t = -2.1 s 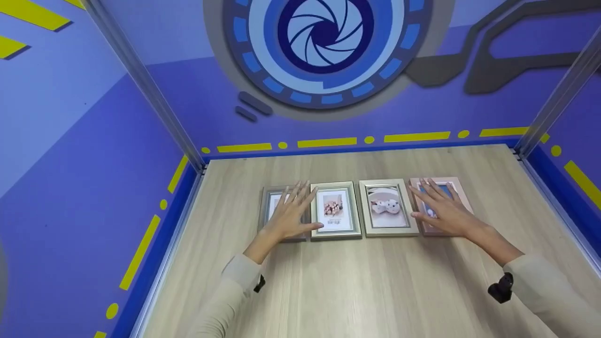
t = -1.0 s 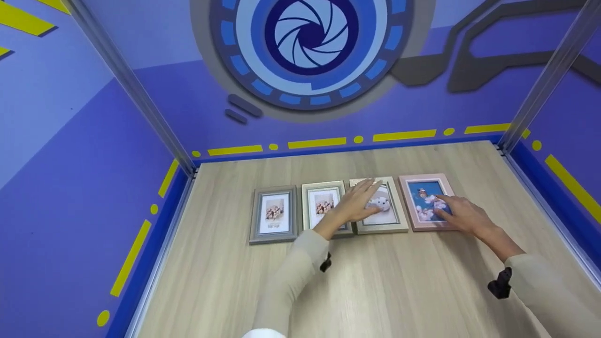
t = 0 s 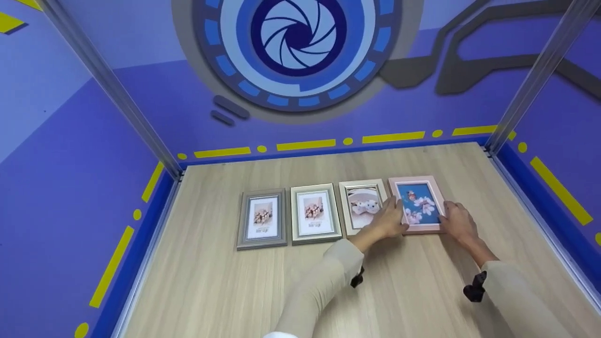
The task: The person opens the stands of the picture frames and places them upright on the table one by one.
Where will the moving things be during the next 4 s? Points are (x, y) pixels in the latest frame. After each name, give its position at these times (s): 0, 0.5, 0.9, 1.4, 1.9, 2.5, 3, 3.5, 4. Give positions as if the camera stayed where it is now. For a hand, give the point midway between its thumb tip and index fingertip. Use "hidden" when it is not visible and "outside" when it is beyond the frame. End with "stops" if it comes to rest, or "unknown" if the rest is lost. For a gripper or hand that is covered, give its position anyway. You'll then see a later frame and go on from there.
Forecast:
pink picture frame with blue flower picture: (419, 205) (418, 204) (418, 204) (422, 205) (426, 207) (426, 197) (414, 192) (407, 190) (403, 189)
left hand: (408, 215) (415, 219) (414, 219) (414, 220) (417, 222) (404, 204) (386, 199) stops
right hand: (447, 212) (444, 214) (444, 215) (449, 217) (454, 217) (454, 209) (441, 206) (431, 205) (425, 205)

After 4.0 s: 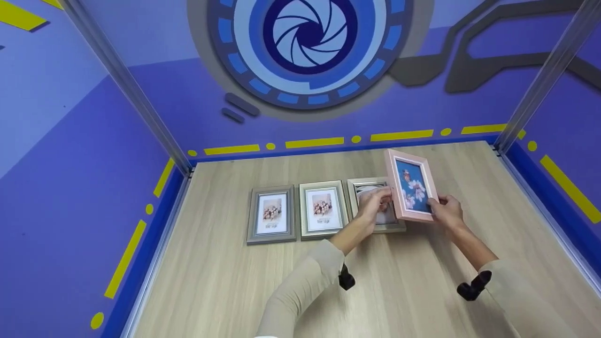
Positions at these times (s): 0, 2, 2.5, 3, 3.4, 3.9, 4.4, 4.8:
pink picture frame with blue flower picture: (412, 186) (409, 184) (412, 185) (410, 186) (411, 187) (417, 187) (424, 189) (425, 188)
left hand: (396, 194) (404, 201) (410, 206) (405, 206) (403, 206) (398, 205) (392, 204) (390, 203)

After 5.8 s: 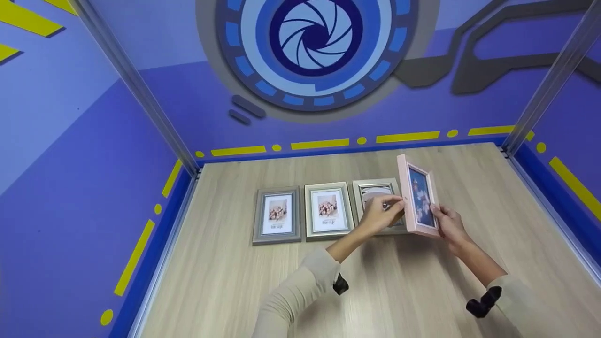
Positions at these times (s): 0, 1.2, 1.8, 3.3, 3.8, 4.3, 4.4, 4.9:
pink picture frame with blue flower picture: (420, 197) (429, 195) (438, 192) (455, 189) stops
left hand: (407, 205) (407, 209) (412, 203) (431, 203) (433, 203) (420, 210) (415, 211) (373, 221)
right hand: (432, 209) (455, 206) (464, 204) (479, 205) (478, 205) (475, 214) (475, 215) (441, 224)

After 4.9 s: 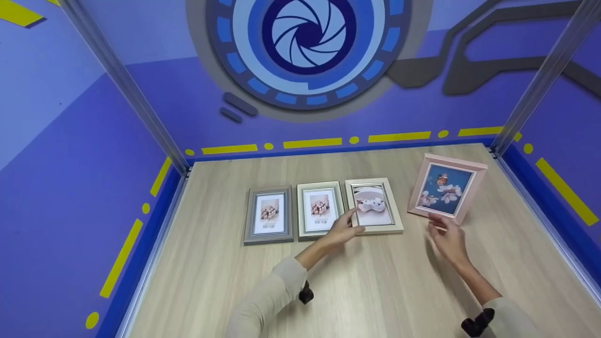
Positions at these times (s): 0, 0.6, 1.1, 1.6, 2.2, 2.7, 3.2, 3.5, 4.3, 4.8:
left hand: (365, 221) (361, 221) (364, 217) (368, 218) (369, 218) (363, 219) (359, 214) (355, 212) (351, 211) (363, 209)
right hand: (431, 223) (398, 222) (393, 220) (397, 223) (402, 222) (407, 221) (405, 215) (403, 214) (398, 209) (395, 210)

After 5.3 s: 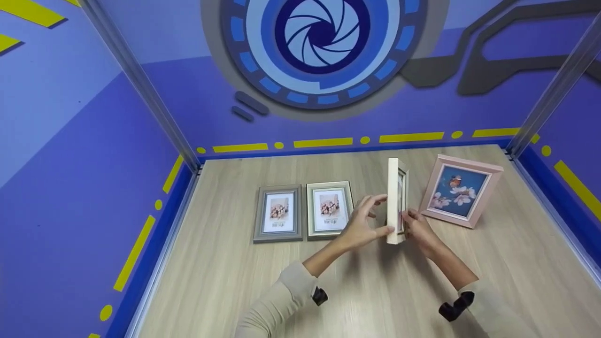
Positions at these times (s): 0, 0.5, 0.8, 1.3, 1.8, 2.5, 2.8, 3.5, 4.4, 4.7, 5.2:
cream picture frame with plush toy picture: (397, 200) (406, 204) (408, 203) (407, 204) (411, 203) (409, 203) (406, 201) (394, 204) (394, 196) (395, 193) (392, 187)
left hand: (394, 215) (405, 221) (404, 221) (402, 225) (392, 217) (382, 212) (383, 211) (383, 214) (370, 205) (371, 201) (368, 195)

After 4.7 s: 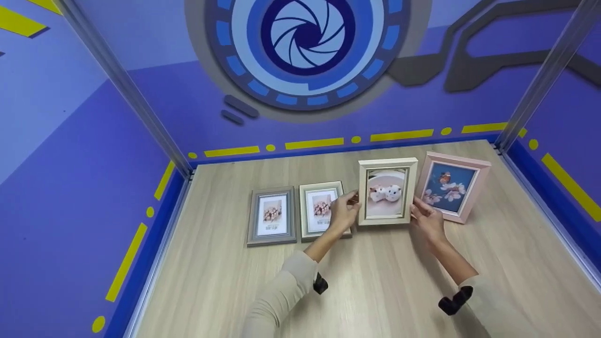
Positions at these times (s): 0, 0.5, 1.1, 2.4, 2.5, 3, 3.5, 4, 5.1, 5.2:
left hand: (363, 200) (360, 195) (363, 192) (333, 214) (327, 215) (315, 219) stops
right hand: (414, 204) (412, 199) (412, 197) (381, 224) (373, 227) (351, 224) (349, 222) (350, 226) (359, 224) (358, 224)

